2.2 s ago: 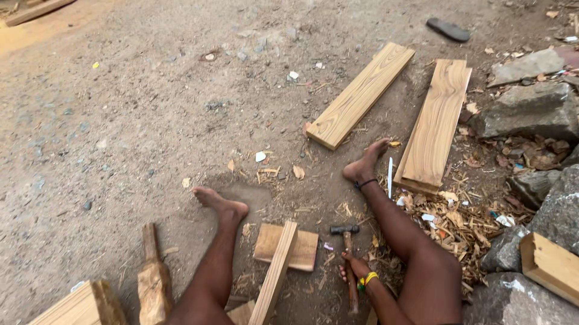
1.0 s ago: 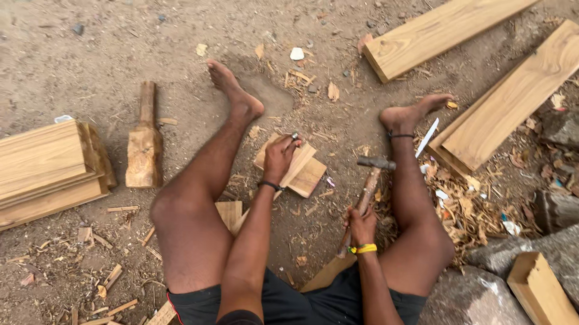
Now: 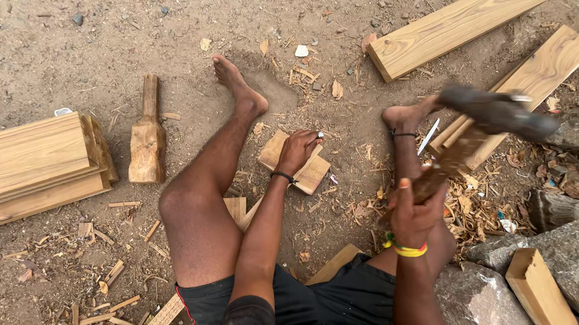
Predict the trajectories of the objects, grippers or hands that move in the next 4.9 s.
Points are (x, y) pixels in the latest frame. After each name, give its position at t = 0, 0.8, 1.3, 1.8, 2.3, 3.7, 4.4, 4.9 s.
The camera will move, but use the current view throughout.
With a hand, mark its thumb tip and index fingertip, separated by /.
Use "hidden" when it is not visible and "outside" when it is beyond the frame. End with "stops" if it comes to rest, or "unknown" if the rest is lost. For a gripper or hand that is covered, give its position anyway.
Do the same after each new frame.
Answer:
hammer with wooden handle: (466, 144) (409, 152) (464, 146) (396, 151) (463, 148) (348, 159) (460, 148) (394, 154)
right hand: (407, 179)/(426, 169) (381, 189)/(389, 182) (399, 179)/(423, 175) (374, 193)/(381, 188) (400, 185)/(417, 178) (351, 195)/(361, 189) (398, 183)/(416, 179) (368, 192)/(381, 197)

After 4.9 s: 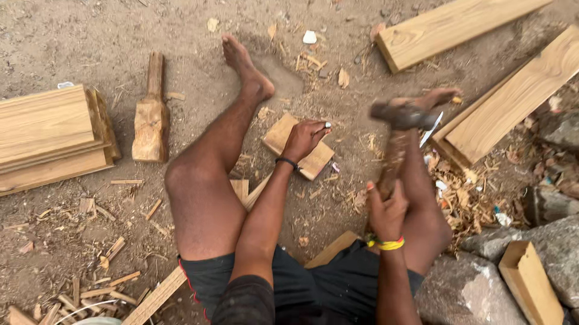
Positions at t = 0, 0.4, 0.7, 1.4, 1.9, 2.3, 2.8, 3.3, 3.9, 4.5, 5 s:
hammer with wooden handle: (395, 147) (508, 179) (349, 151) (497, 201) (329, 159) (479, 146) (347, 148) (490, 154) (348, 149) (480, 180) (344, 154)
small metal punch: (325, 127) (325, 129) (321, 132) (316, 129) (318, 129) (319, 129) (317, 134) (319, 129) (319, 132) (317, 128) (314, 137)
left hand: (327, 132)/(327, 127) (326, 132)/(327, 128) (323, 135)/(326, 128) (317, 133)/(318, 128) (312, 135)/(313, 131) (320, 132)/(320, 130) (320, 134)/(323, 130) (320, 133)/(321, 129) (321, 134)/(323, 126) (318, 131)/(317, 128) (317, 138)/(318, 130)
right hand: (369, 184)/(381, 190) (442, 178)/(450, 174) (353, 187)/(365, 183) (467, 189)/(480, 187) (338, 190)/(348, 185) (410, 171)/(416, 171) (350, 186)/(360, 184) (420, 169)/(427, 167) (346, 186)/(358, 178) (447, 176)/(453, 170) (346, 192)/(352, 192)

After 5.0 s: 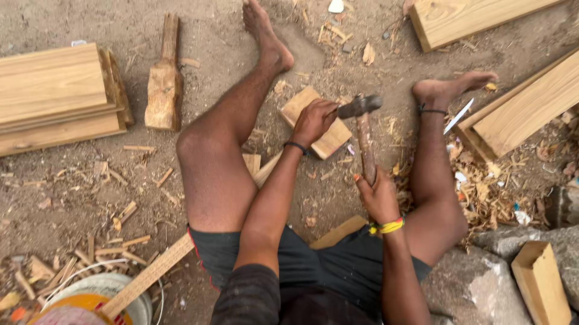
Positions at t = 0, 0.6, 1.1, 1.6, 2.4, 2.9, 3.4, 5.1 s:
hammer with wooden handle: (364, 134) (537, 194) (365, 131) (515, 168) (394, 138) (488, 149) (374, 139) (429, 118)
right hand: (361, 175)/(368, 175) (509, 181)/(507, 177) (357, 177)/(366, 177) (465, 162)/(462, 166) (370, 174)/(375, 175) (443, 152)/(442, 155) (357, 174)/(364, 176) (408, 169)/(411, 160)

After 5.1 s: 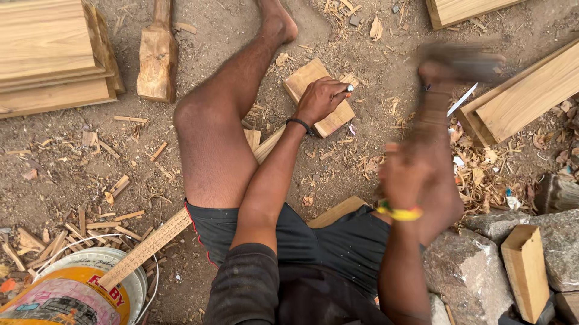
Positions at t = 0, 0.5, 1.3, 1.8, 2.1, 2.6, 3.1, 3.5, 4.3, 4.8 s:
hammer with wooden handle: (436, 107) (392, 119) (361, 112) (493, 113) (494, 148) (369, 115) (495, 130) (365, 111) (495, 123) (357, 114)
small metal punch: (346, 90) (334, 78) (332, 92) (333, 82) (338, 86) (335, 84) (339, 86) (336, 89) (331, 85) (326, 90)
left hand: (346, 93)/(346, 88) (336, 87)/(336, 83) (333, 89)/(337, 80) (336, 88)/(335, 83) (339, 91)/(338, 85) (337, 90)/(338, 84) (341, 91)/(340, 85) (337, 92)/(339, 86) (329, 89)/(331, 83) (327, 96)/(330, 89)
right hand: (410, 157)/(414, 148) (369, 158)/(378, 164) (359, 152)/(369, 150) (425, 144)/(422, 149) (434, 145)/(435, 144) (358, 153)/(363, 157) (424, 147)/(419, 155) (355, 156)/(366, 158) (411, 141)/(414, 139) (346, 152)/(355, 157)

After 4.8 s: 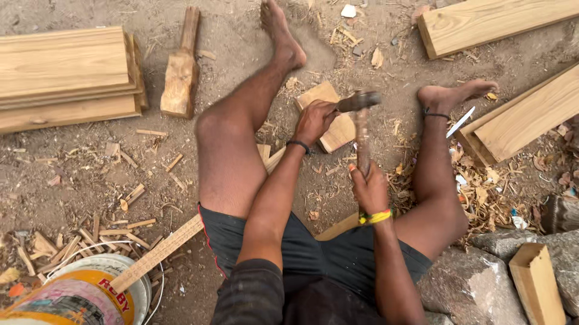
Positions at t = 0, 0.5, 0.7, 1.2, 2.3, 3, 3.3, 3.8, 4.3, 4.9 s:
hammer with wooden handle: (363, 132) (499, 176) (384, 129) (412, 133) (412, 134) (362, 138) (371, 167) (448, 141) (405, 157) (510, 180)
small metal punch: (335, 109) (340, 107) (340, 110) (336, 102) (342, 104) (343, 111) (329, 104) (328, 104) (333, 95) (334, 101)
left hand: (336, 114)/(338, 108) (342, 111)/(341, 105) (341, 112)/(341, 106) (337, 106)/(338, 102) (343, 107)/(344, 103) (342, 115)/(345, 110) (333, 107)/(333, 101) (331, 104)/(330, 98) (335, 101)/(335, 96) (334, 105)/(335, 99)
right hand: (352, 167)/(360, 173) (468, 169)/(466, 162) (372, 161)/(376, 160) (383, 167)/(384, 177) (383, 170)/(384, 173) (361, 170)/(368, 174) (356, 191)/(357, 197) (397, 187)/(396, 192) (372, 204)/(377, 204) (461, 166)/(473, 165)

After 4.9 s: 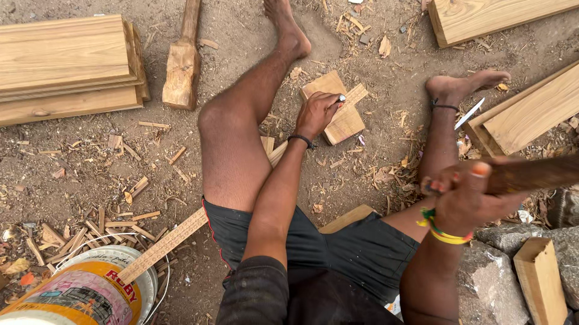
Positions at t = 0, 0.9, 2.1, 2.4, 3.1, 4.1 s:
hammer with wooden handle: (520, 176) (510, 167) (538, 212) (384, 124) (451, 162) (371, 113)
right hand: (470, 162)/(482, 162) (443, 167)/(456, 167) (497, 198)/(506, 193) (385, 172)/(399, 169) (405, 182)/(420, 178) (359, 120)/(365, 127)

